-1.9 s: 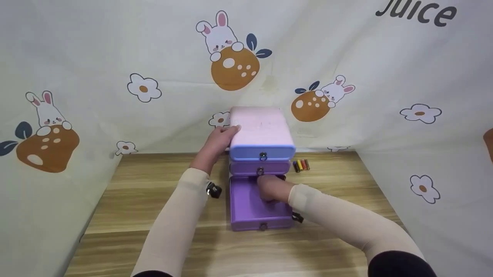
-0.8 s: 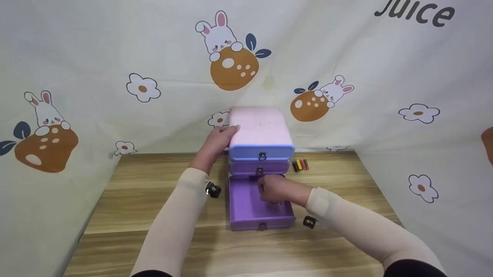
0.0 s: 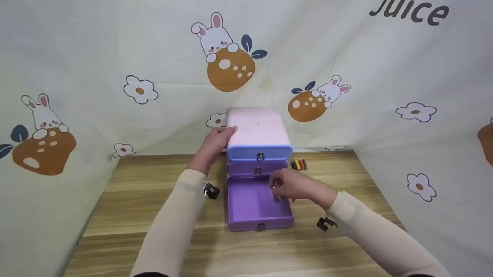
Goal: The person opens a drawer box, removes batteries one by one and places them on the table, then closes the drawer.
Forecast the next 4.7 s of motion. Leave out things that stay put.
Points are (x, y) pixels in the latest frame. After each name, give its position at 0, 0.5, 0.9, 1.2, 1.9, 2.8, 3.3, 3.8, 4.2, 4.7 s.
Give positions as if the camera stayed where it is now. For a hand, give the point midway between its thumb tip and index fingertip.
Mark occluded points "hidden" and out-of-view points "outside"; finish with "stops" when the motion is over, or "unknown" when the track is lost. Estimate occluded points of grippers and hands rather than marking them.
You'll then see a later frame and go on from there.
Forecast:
black and gold battery: (275, 185) (282, 181) (290, 173) (295, 171) (299, 167) (307, 161) (309, 159) (311, 157) stops
right hand: (271, 194) (280, 188) (288, 179) (291, 178) (296, 174) (299, 167) (301, 164) (304, 161) stops

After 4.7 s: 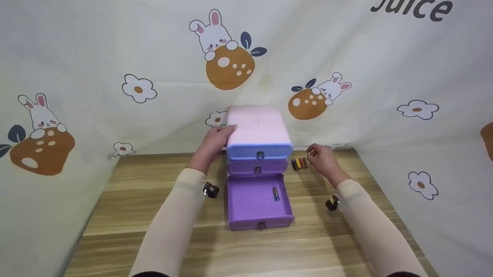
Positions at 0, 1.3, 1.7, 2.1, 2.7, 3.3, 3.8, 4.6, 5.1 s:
right hand: (305, 157) (306, 157) (306, 159) (307, 160) (304, 161) (308, 159) (306, 158) (286, 177) (270, 188)

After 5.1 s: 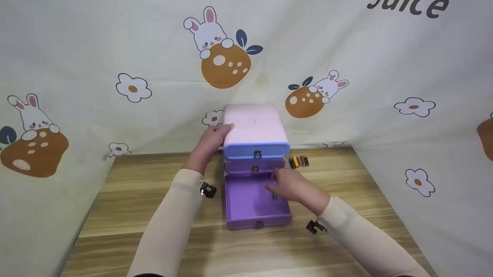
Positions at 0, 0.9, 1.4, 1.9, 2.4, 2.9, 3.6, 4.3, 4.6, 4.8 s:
green and gold battery: (274, 195) hidden hidden hidden hidden hidden hidden hidden (260, 188) (259, 188)
right hand: (267, 187) (260, 193) (263, 192) (266, 194) (266, 194) (266, 195) (264, 195) (263, 196) stops

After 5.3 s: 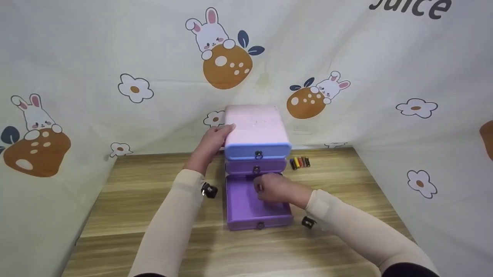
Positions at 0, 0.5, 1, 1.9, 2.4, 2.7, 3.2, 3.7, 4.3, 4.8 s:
green and gold battery: (260, 188) (262, 189) (265, 187) (274, 184) (280, 181) (284, 178) (290, 174) (294, 170) (297, 166) (304, 160)
right hand: (258, 197) (259, 198) (261, 196) (270, 191) (277, 186) (281, 184) (287, 180) (289, 176) (292, 171) (297, 164)

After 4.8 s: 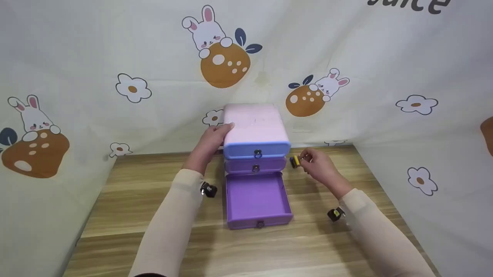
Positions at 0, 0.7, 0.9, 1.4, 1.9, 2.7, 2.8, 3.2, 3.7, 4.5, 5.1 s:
green and gold battery: (303, 158) (311, 153) (312, 152) (314, 151) (315, 150) (315, 150) (314, 150) (313, 149) (314, 150) (312, 153) (310, 157)
right hand: (297, 163) (306, 158) (307, 157) (309, 155) (310, 154) (309, 153) (309, 152) (308, 152) (307, 153) stops

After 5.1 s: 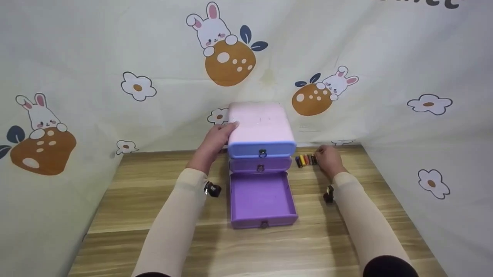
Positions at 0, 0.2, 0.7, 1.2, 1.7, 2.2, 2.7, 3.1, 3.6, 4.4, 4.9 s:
right hand: (314, 156) (314, 156) (315, 155) (314, 156) (300, 171) (290, 183) (271, 206) (261, 240) (262, 242) (264, 235) (265, 233)

